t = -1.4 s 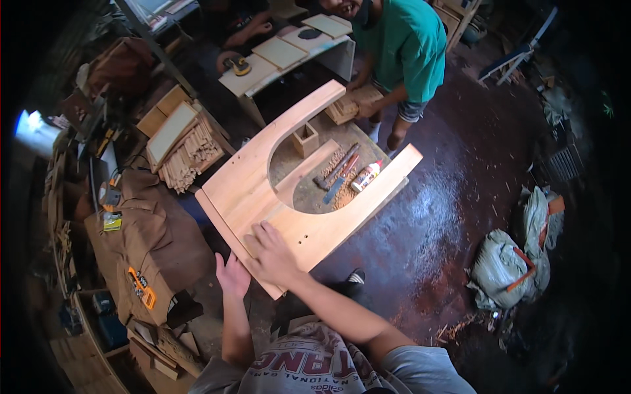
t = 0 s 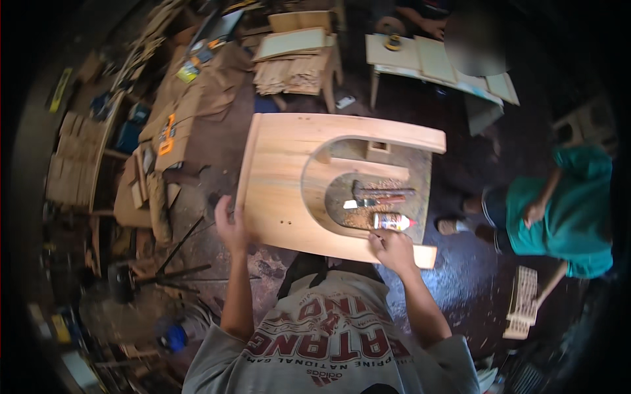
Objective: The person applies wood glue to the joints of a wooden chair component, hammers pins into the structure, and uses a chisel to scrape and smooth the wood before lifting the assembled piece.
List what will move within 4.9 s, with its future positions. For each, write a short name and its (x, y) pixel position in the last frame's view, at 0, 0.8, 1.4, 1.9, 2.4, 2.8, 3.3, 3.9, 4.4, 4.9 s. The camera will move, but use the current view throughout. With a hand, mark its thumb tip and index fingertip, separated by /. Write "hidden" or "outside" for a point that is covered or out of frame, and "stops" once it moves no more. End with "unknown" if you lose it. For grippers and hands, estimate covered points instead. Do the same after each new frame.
wooden chair frame with arched cutout: (294, 184) (276, 199) (300, 189) (302, 178) (320, 177) (306, 180) (306, 180) (319, 182) (352, 213) (351, 213)
wood glue bottle with red cap: (390, 222) (384, 224) (452, 143) (542, 162) (406, 133) (397, 147) (397, 141) (346, 101) (348, 98) (337, 89)
left hand: (238, 208)/(228, 198) (241, 219)/(234, 208) (260, 216)/(252, 205) (336, 241)/(342, 230) (362, 219)/(365, 219) (316, 123)/(317, 120) (312, 104)/(310, 104) (395, 205)/(395, 205) (414, 228)/(410, 228) (417, 231)/(426, 237)
right hand: (373, 237)/(372, 235) (396, 235)/(392, 218) (457, 162)/(448, 134) (535, 180)/(549, 158) (419, 135)/(428, 128) (420, 168)/(419, 137) (417, 168)/(413, 134) (343, 113)/(364, 103) (354, 105)/(371, 101) (343, 97)/(358, 90)

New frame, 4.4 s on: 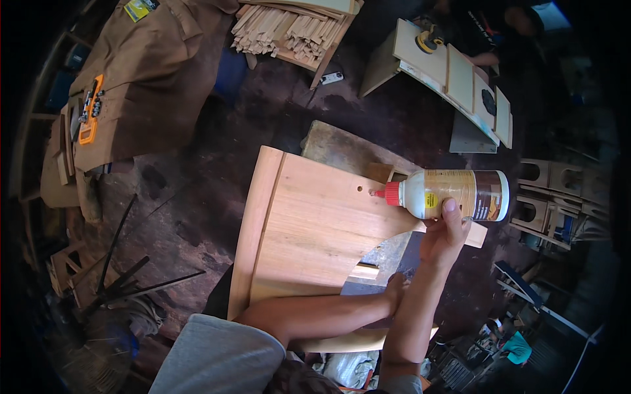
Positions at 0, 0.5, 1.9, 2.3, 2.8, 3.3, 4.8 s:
wood glue bottle with red cap: (450, 195) (451, 182) (452, 190) (452, 196) (450, 203) (450, 197) (442, 175)
left hand: (402, 278)/(400, 280) (409, 289)/(415, 293) (408, 307)/(405, 305) (409, 310)/(406, 308) (407, 311)/(404, 308) (403, 310)/(400, 307) (402, 306)/(404, 302)
right hand: (447, 203)/(452, 182) (442, 186)/(452, 167) (436, 198)/(453, 174) (436, 194)/(449, 178) (426, 202)/(447, 182) (424, 205)/(449, 180) (430, 185)/(439, 160)

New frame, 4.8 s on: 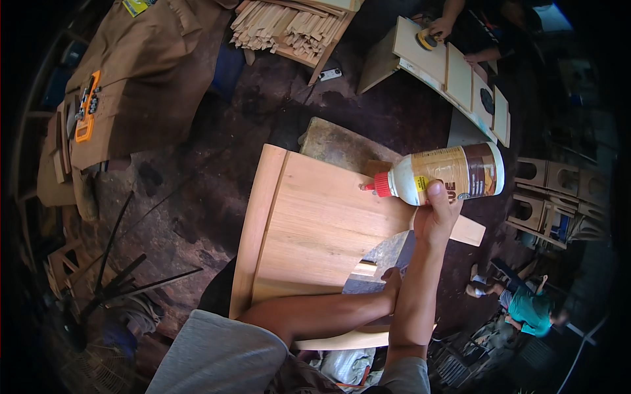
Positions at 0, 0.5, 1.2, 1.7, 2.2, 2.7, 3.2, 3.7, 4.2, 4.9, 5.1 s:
wooden chair frame with arched cutout: (335, 244) (331, 237) (328, 278) stops
wood glue bottle with red cap: (444, 174) (441, 171) (382, 353) (388, 353) (387, 357) (387, 358) (382, 358) (395, 365) (384, 366) (373, 349) (373, 343)
left hand: (401, 302)/(402, 299) (398, 298)/(400, 295) (379, 236)/(382, 223) (329, 284)/(334, 282) (300, 317)/(308, 319) (313, 316)/(311, 310) (312, 302)/(314, 292) (313, 320)/(314, 319) (315, 313)/(311, 310) (296, 303)/(299, 300) (280, 307)/(283, 305)
right hand: (432, 184)/(441, 160) (405, 175)/(432, 152) (367, 355)/(390, 330) (383, 355)/(395, 334) (384, 358)/(394, 338) (377, 356)/(393, 336) (375, 354)/(387, 335) (390, 362)/(403, 344) (379, 365)/(392, 346) (363, 344)/(381, 327) (362, 339)/(380, 323)

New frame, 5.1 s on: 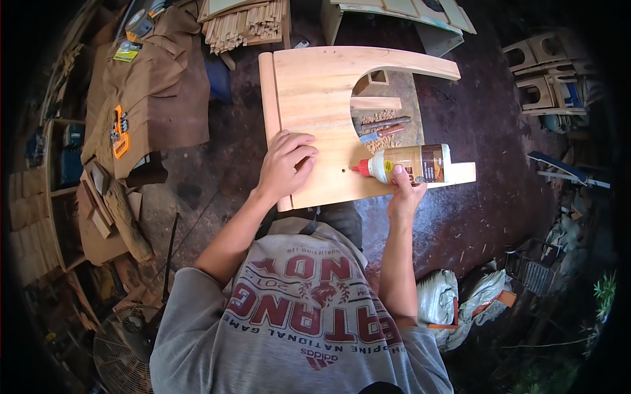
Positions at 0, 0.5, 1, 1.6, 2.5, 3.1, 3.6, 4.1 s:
wood glue bottle with red cap: (407, 164) (404, 157) (396, 147) (389, 154) (437, 99) (407, 146) (403, 141) (403, 141)
left hand: (311, 156)/(312, 152) (309, 155)/(310, 151) (309, 155)/(310, 152) (308, 153)/(309, 150) (306, 154)/(310, 142) (306, 152)/(296, 141) stops
right hand: (396, 166)/(409, 156) (395, 164)/(408, 150) (384, 157)/(402, 138) (388, 163)/(399, 147) (423, 129)/(420, 104) (410, 156)/(403, 147) (380, 153)/(376, 149) (379, 152)/(376, 148)

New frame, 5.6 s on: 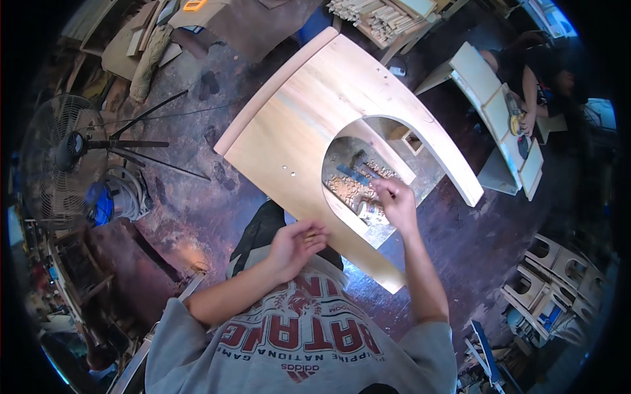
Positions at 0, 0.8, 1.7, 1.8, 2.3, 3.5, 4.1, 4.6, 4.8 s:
small wooden dowel pin: hidden hidden (317, 181) (306, 177) (303, 175) (293, 173) stops
small wooden dowel pin: hidden hidden hidden hidden hidden hidden (258, 193) (284, 168) (288, 167)
left hand: (307, 222)/(319, 224) (231, 262)/(242, 264) (221, 204)/(229, 210) (226, 190)/(233, 202) (235, 183)/(236, 195) (257, 183)/(258, 211) (267, 184)/(263, 209) (254, 192)/(260, 202) (243, 193)/(252, 199)
right hand: (376, 192)/(371, 185) (350, 188)/(353, 188) (323, 181)/(322, 175) (314, 181)/(315, 177) (307, 179)/(307, 177) (254, 200)/(262, 194) (264, 199)/(270, 193) (296, 174)/(299, 172) (297, 173)/(299, 171)

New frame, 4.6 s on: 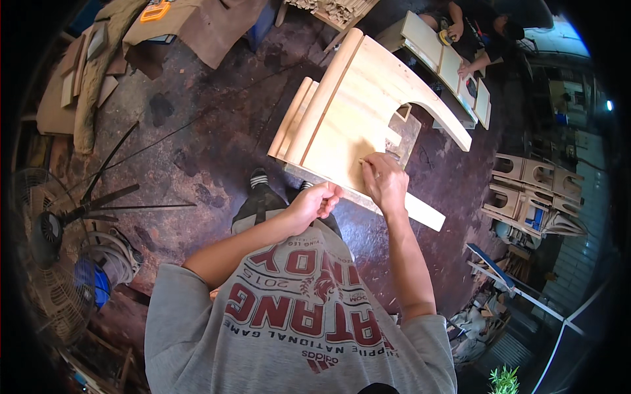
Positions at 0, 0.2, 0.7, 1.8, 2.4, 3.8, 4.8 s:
small wooden dowel pin: hidden hidden hidden hidden hidden (398, 92) (395, 65)
left hand: (332, 190)/(339, 197) (321, 195)/(331, 197) (329, 184)/(336, 182) (349, 147)/(353, 130) (331, 157)/(331, 137) (359, 132)/(358, 112) (349, 129)/(349, 120)
right hand: (368, 163)/(369, 160) (366, 162)/(367, 160) (363, 163)/(363, 162) (410, 78)/(409, 78) (406, 72)/(405, 71) (398, 89)/(394, 85) (398, 71)/(399, 70)

